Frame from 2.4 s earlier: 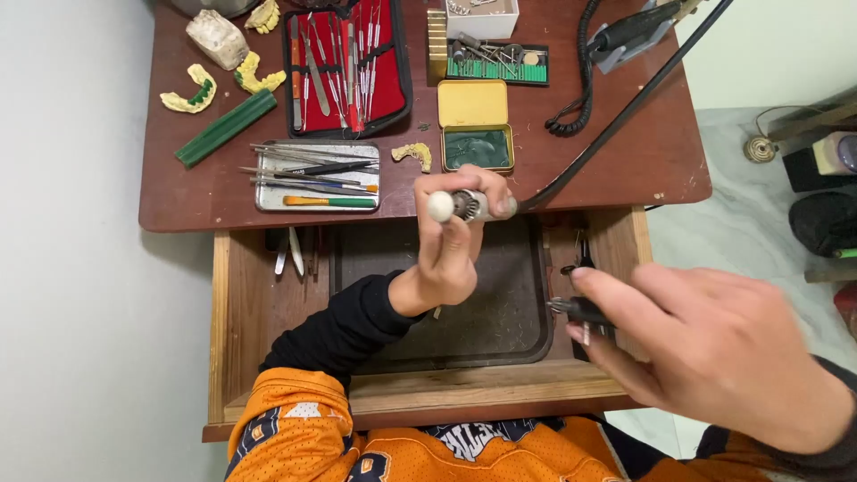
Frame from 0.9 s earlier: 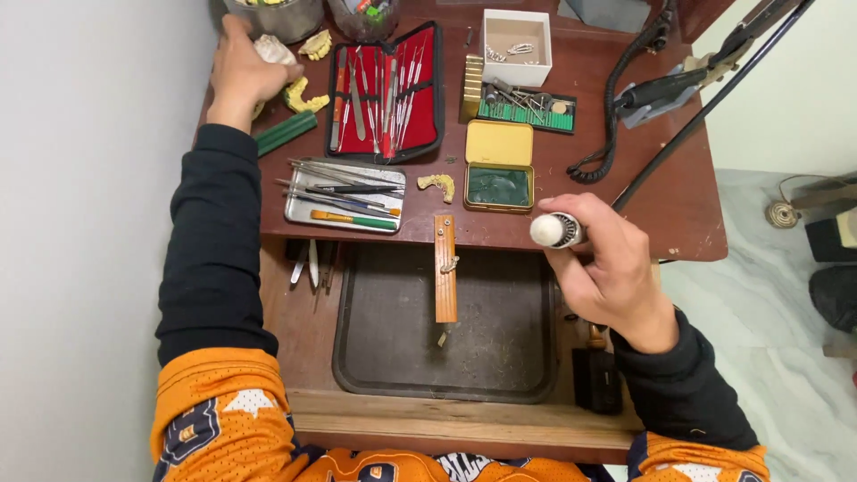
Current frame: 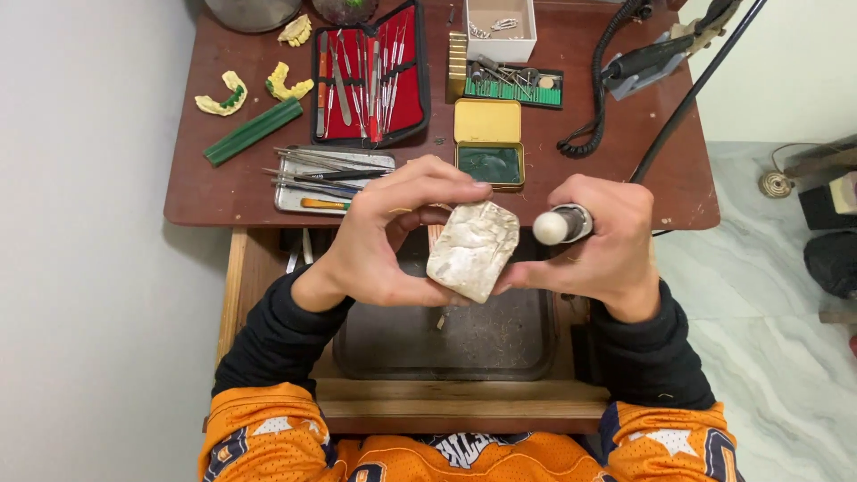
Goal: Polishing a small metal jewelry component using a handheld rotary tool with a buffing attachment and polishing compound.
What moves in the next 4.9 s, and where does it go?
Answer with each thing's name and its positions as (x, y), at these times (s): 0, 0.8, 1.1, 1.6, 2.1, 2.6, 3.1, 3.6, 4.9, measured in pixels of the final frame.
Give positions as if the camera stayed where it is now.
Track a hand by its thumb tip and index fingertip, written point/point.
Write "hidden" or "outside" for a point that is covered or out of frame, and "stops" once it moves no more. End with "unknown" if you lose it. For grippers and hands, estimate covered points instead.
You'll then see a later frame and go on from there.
rotary handpiece with white buffing tip: (570, 222) (545, 240) (544, 241) (544, 242) (544, 243) (564, 218) (546, 186) (580, 200) (537, 247)
white polishing compound block: (473, 249) (426, 249) (428, 249) (417, 242) (418, 235) (300, 121) (246, 43) stops
small silver jewelry piece: (440, 244) (440, 244) (440, 244) (440, 244) (440, 244) (440, 244) (440, 244) (440, 244) (478, 260)
left hand: (473, 301)/(485, 193) (454, 317)/(480, 213) (455, 318)/(483, 216) (452, 313)/(482, 213) (452, 314)/(482, 213) (378, 187)/(346, 98) (278, 59)/(224, 32) (408, 172)/(402, 147) (477, 276)/(474, 276)
right hand: (499, 284)/(559, 222) (483, 295)/(537, 239) (483, 297)/(537, 241) (484, 289)/(537, 242) (484, 292)/(536, 242) (488, 248)/(558, 222) (518, 195)/(533, 171) (507, 218)/(553, 201) (473, 260)/(531, 244)

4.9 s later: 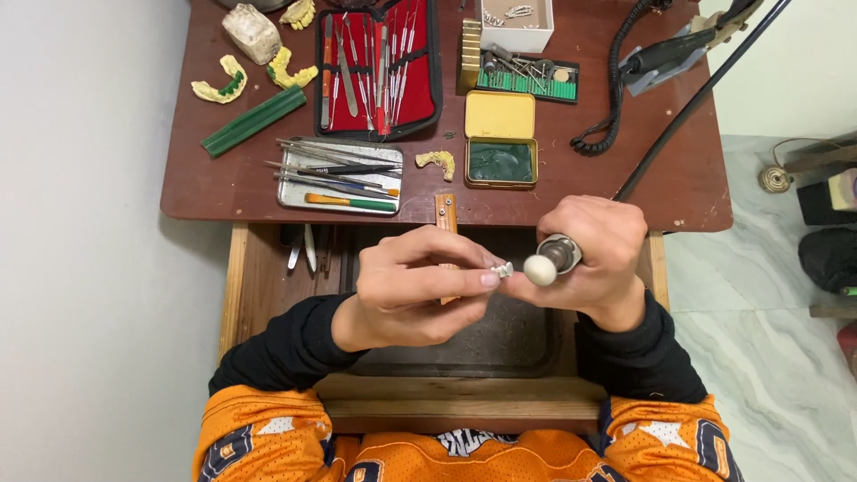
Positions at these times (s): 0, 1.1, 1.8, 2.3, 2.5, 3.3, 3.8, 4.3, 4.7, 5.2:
rotary handpiece with white buffing tip: (557, 254) (539, 267) (552, 239) (550, 257) (544, 264) stops
small silver jewelry piece: (501, 270) (496, 282) (483, 256) (502, 265) (502, 270) (501, 278) stops
left hand: (497, 286)/(498, 289) (492, 307)/(491, 303) (479, 265)/(476, 271) (496, 273)/(491, 277) (495, 286)/(488, 287) (501, 295)/(489, 297) (501, 297)/(489, 298) stops
right hand: (490, 266)/(549, 250) (483, 287)/(533, 265) (534, 246)/(528, 215) (481, 287)/(537, 257) (479, 306)/(531, 265) (477, 319)/(529, 270) (478, 321)/(534, 270) stops

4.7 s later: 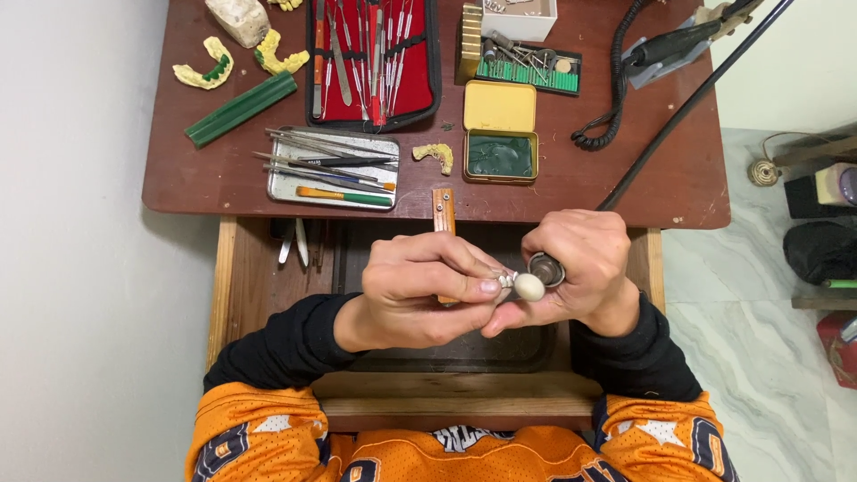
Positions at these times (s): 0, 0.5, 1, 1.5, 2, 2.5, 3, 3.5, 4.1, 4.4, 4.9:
rotary handpiece with white buffing tip: (544, 270) (548, 267) (561, 273) (550, 278) stops
left hand: (505, 301)/(494, 300) (506, 306)/(495, 306) (511, 311)/(503, 308) (512, 311)/(503, 315) stops

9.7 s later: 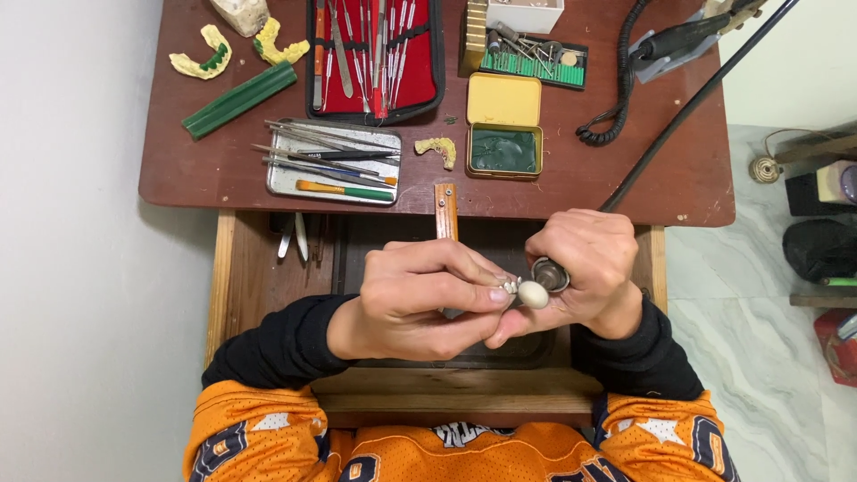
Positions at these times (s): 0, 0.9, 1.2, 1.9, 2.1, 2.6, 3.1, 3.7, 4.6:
small silver jewelry piece: (509, 285) (511, 285) (509, 283) (512, 283) (511, 286) (515, 298) stops
left hand: (507, 304)/(502, 310) (509, 300)/(500, 311) (508, 301)/(502, 310) (505, 296)/(500, 307) (508, 305)/(504, 310) (512, 321)/(510, 321) (514, 324)/(509, 323) (515, 322)/(511, 325) (518, 322)/(508, 330)

